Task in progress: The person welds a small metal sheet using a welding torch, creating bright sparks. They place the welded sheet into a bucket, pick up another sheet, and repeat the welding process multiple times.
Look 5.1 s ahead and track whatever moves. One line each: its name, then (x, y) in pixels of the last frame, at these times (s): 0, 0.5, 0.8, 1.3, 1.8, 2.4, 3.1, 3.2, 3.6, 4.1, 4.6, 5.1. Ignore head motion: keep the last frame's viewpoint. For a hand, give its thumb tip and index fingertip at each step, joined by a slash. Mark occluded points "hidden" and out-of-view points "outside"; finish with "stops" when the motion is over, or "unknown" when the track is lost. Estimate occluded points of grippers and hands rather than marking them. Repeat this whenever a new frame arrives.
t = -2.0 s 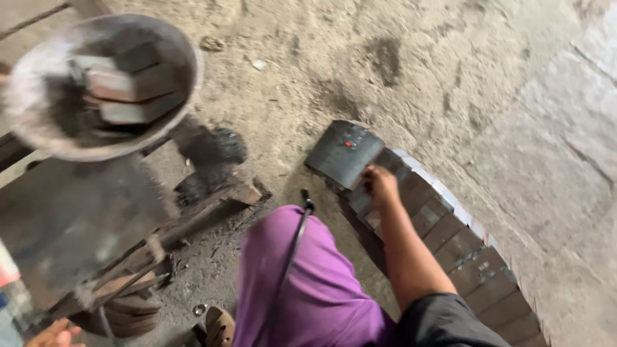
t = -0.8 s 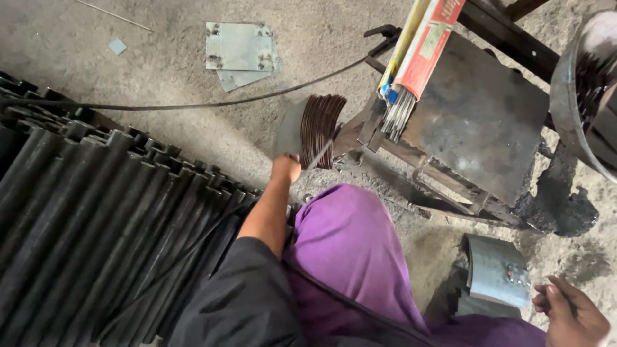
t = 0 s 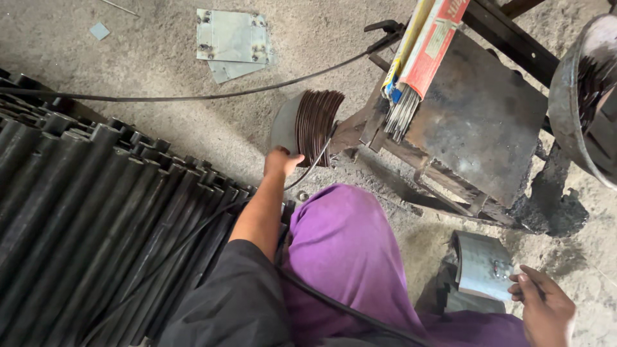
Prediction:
curved blue-grey steel sheet: (285, 125) (250, 124) (244, 136) (294, 129) (291, 127) (293, 124) (257, 111) (242, 99) (350, 1) (456, 128) (440, 135) (446, 142)
left hand: (301, 157)/(286, 153) (246, 137)/(243, 142) (236, 149)/(233, 155) (289, 143)/(282, 145) (302, 152)/(283, 146) (302, 143)/(284, 130) (252, 120)/(250, 121) (236, 112)/(234, 113) (353, 83)/(323, 86) (446, 178)/(475, 176) (424, 190)/(454, 181) (438, 206)/(457, 179)
right hand: (523, 278)/(522, 271) (524, 291)/(522, 284) (535, 289)/(533, 282) (526, 288)/(523, 279) (515, 287)/(514, 280) (508, 281)/(508, 273) (523, 280)/(523, 272) (526, 280)/(525, 272) (537, 294)/(540, 282) (577, 314)/(579, 300) (601, 239)/(595, 228) (566, 124)/(576, 125)

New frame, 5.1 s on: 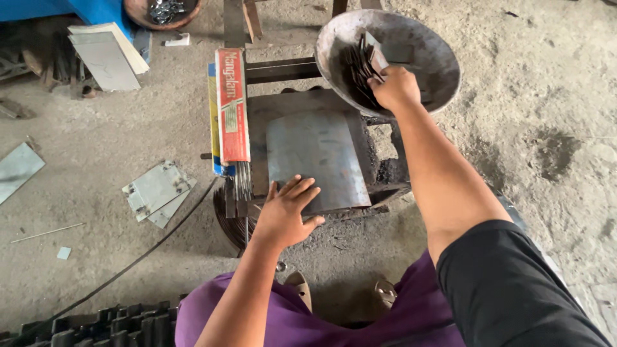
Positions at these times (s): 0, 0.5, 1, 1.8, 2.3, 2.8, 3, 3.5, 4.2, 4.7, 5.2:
curved blue-grey steel sheet: (316, 161) (313, 164) (303, 152) (303, 152) (303, 152) (308, 159) (307, 161) (296, 167) stops
small bent metal bracket: (379, 60) (404, 78) (328, 200) (308, 205) (309, 206) (316, 206) (316, 206) (311, 203) (307, 196) stops
black welding electrode holder with cable: hidden hidden hidden hidden (608, 185) (389, 199) (394, 181) (393, 183) (404, 179) (406, 182) (402, 177)
left hand: (321, 220)/(316, 190) (313, 202)/(309, 188) (334, 214)/(331, 211) (306, 216)/(308, 211) (302, 213)/(306, 211) (285, 213)/(290, 218) (286, 215)/(292, 217) (305, 223)/(298, 216) (305, 217)/(299, 205) stops
right hand: (370, 82)/(382, 74) (427, 73)/(436, 49) (363, 240)/(372, 186) (517, 257)/(498, 257) outside/(608, 160) (374, 203)/(374, 200) (377, 198)/(378, 191) (374, 204)/(381, 193) (419, 183)/(402, 178) (412, 183)/(405, 175) (393, 195)/(408, 171)

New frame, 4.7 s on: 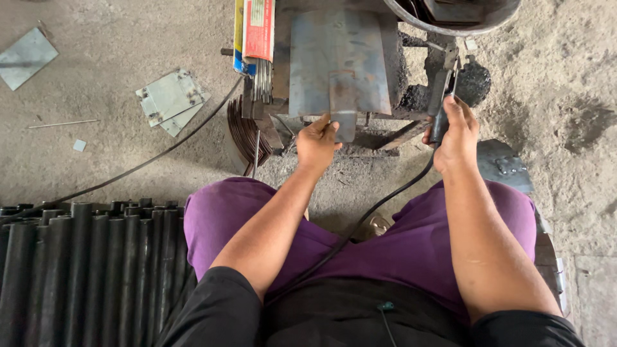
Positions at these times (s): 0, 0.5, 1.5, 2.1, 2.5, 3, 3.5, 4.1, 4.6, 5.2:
black welding electrode holder with cable: (443, 100) (441, 92) (410, 101) (393, 105) (384, 103) (387, 104) (387, 108) (385, 109) (388, 114) (383, 118)
right hand: (450, 99)/(443, 95) (430, 106)/(448, 90) (387, 130)/(422, 101) (375, 138)/(407, 102) (369, 135)/(397, 104) (374, 134)/(396, 106) (377, 136)/(396, 112) (373, 135)/(395, 108) (370, 138)/(393, 112) (370, 138)/(393, 113)

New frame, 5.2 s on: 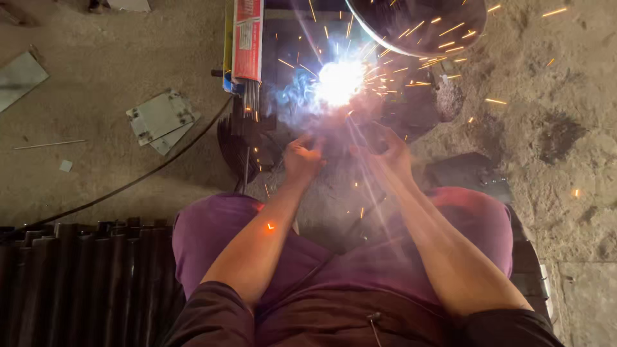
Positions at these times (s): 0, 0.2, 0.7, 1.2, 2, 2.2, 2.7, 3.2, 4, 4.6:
black welding electrode holder with cable: (365, 130) (364, 127) (418, 107) (381, 135) (315, 161) (315, 158) (320, 162) stops
left hand: (325, 144)/(321, 137) (325, 141)/(321, 137) (323, 138)/(318, 132) (335, 156)/(325, 164) (334, 161)/(327, 167) (331, 164)/(328, 167) (329, 163)/(327, 159) (326, 156)/(326, 157) (327, 156)/(327, 154) (327, 152)/(330, 154)
right hand: (354, 149)/(374, 125) (352, 149)/(371, 123) (420, 126)/(413, 118) (386, 165)/(390, 135) (320, 189)/(313, 168) (321, 188)/(314, 166) (324, 184)/(318, 167) stops

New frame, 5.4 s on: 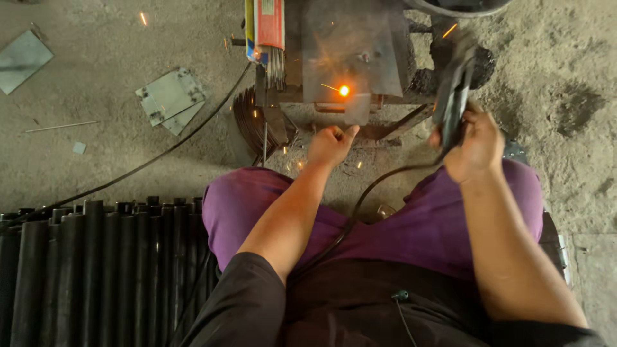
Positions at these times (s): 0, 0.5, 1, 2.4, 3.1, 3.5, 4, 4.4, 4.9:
black welding electrode holder with cable: (454, 94) (397, 119) (394, 117) (412, 110) (484, 89) (474, 91) (480, 95) (478, 99) (483, 107)
thin grey welding rod: hidden hidden hidden hidden hidden hidden (263, 87) (257, 84) (245, 165)
left hand: (358, 129)/(341, 144) (356, 131)/(339, 146) (354, 130)/(340, 146) (346, 122)/(329, 135) (266, 100)/(258, 99) (262, 102)/(257, 100) (264, 103)/(258, 105) (263, 105)/(256, 107) (200, 186)/(191, 187)
right hand: (468, 104)/(444, 95) (389, 142)/(406, 117) (391, 142)/(399, 121) (402, 129)/(414, 104) (470, 117)/(492, 105) (453, 124)/(471, 117) (454, 128)/(468, 126) (454, 133)/(469, 127) (462, 124)/(471, 112)

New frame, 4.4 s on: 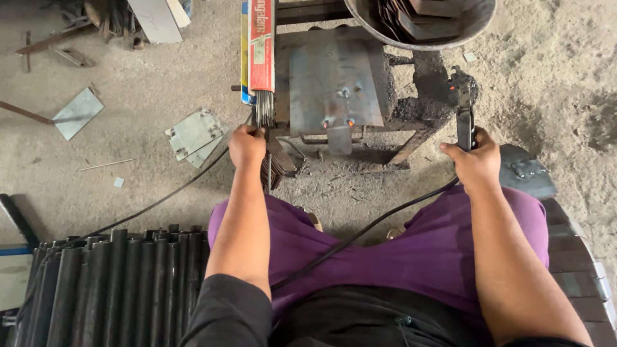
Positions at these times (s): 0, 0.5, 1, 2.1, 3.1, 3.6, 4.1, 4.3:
black welding electrode holder with cable: (465, 112) (469, 119) (448, 155) (485, 150) (482, 157) (454, 170) (492, 169) (473, 168)
thin grey welding rod: (255, 112) (212, 178) (364, 210) (438, 149) (402, 131) (395, 119) (420, 117) (406, 119)
left hand: (261, 130)/(256, 132) (168, 194)/(165, 196) (358, 217)/(367, 206) (414, 163)/(433, 147) (348, 141)/(352, 138) (333, 116)/(327, 113) (330, 158)/(322, 150) (330, 154)/(321, 141)
right hand: (444, 146)/(460, 139) (449, 136)/(459, 125) (432, 161)/(452, 145) (472, 163)/(476, 161) (480, 168)/(473, 151) (444, 187)/(456, 156) (460, 183)/(502, 152) (448, 183)/(491, 151)

